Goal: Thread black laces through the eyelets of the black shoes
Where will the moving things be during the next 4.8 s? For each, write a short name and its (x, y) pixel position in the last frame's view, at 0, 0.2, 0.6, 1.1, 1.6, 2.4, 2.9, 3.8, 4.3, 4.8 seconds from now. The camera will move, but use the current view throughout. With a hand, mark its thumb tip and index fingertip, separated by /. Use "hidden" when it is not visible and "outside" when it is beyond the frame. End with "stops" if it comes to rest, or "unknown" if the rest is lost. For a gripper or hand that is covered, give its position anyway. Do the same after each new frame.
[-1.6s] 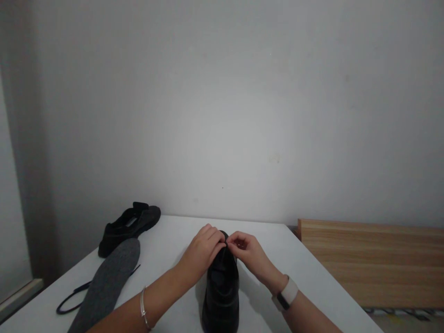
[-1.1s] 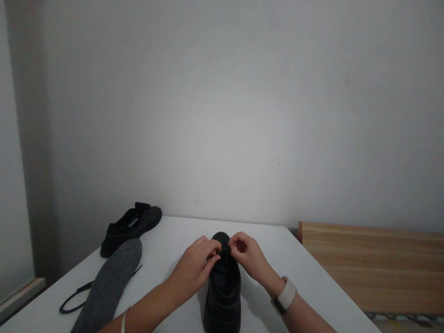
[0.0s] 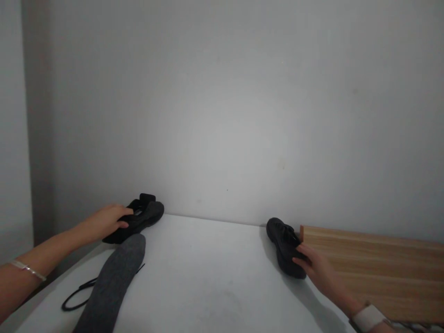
black shoe: (287, 247) (295, 249) (294, 247) (303, 254) stops
black shoe: (137, 217) (146, 208) (193, 269) (229, 280) (245, 318) (245, 318) (245, 318) (238, 292) (238, 295) (238, 296)
gray insole: (113, 285) (113, 285) (113, 285) (113, 285) (114, 297) outside outside (281, 324) hidden hidden
left hand: (127, 214)/(132, 220) (143, 213)/(142, 214) (194, 272)/(193, 284) (255, 318)/(251, 319) outside/(137, 296) outside outside (227, 255)/(221, 236) (224, 262)/(220, 235) (224, 263)/(220, 236)
right hand: (295, 257)/(293, 257) (304, 253)/(302, 250) (303, 248)/(300, 239) (251, 263)/(244, 261) (278, 290)/(272, 290) outside/(229, 328) outside/(301, 298) (289, 299)/(291, 310) (241, 270)/(237, 273) (238, 275)/(237, 274)

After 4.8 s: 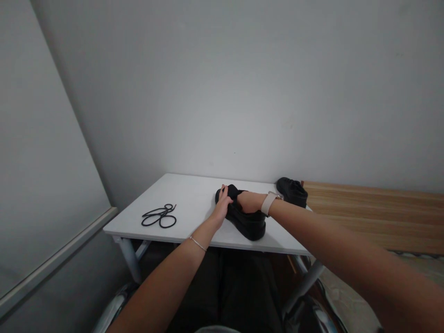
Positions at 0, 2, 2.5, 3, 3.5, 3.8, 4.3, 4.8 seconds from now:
black shoe: (240, 215) (241, 218) (231, 212) (242, 205) stops
black shoelace: (160, 216) (160, 216) (165, 217) (164, 218) (197, 201) (193, 191) (209, 185) (194, 182)
left hand: (231, 201)/(229, 185) (223, 190)/(225, 178) (172, 209)/(169, 208) (176, 203)/(176, 203) (202, 184)/(201, 183) (172, 157)/(169, 158) (206, 146)/(204, 146) (162, 136)/(158, 139)
right hand: (242, 208)/(242, 208) (240, 218)/(239, 214) (240, 209)/(232, 204) (246, 181)/(240, 184) (187, 206)/(188, 202) (220, 204)/(217, 210) (197, 236)/(201, 202) (236, 223)/(227, 221)

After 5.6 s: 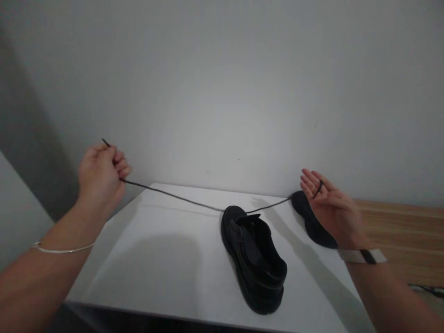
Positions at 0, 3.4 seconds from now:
black shoe: (253, 258) (235, 223)
black shoelace: (205, 206) (188, 219)
right hand: (315, 196)/(317, 173) (258, 227)/(250, 232)

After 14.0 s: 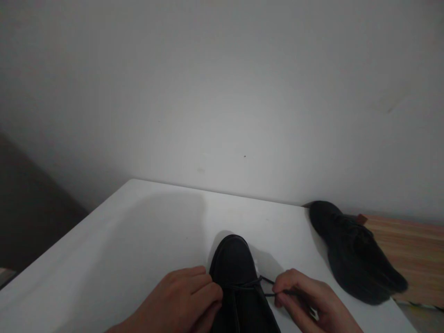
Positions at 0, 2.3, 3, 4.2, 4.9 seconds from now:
black shoe: (241, 296) (241, 301) (242, 312) outside (236, 329)
black shoelace: hidden (260, 274) hidden (191, 276) (282, 332)
left hand: (215, 295)/(222, 309) (220, 299)/(230, 315) (225, 331)/(234, 319) (231, 290)/(234, 292) unknown

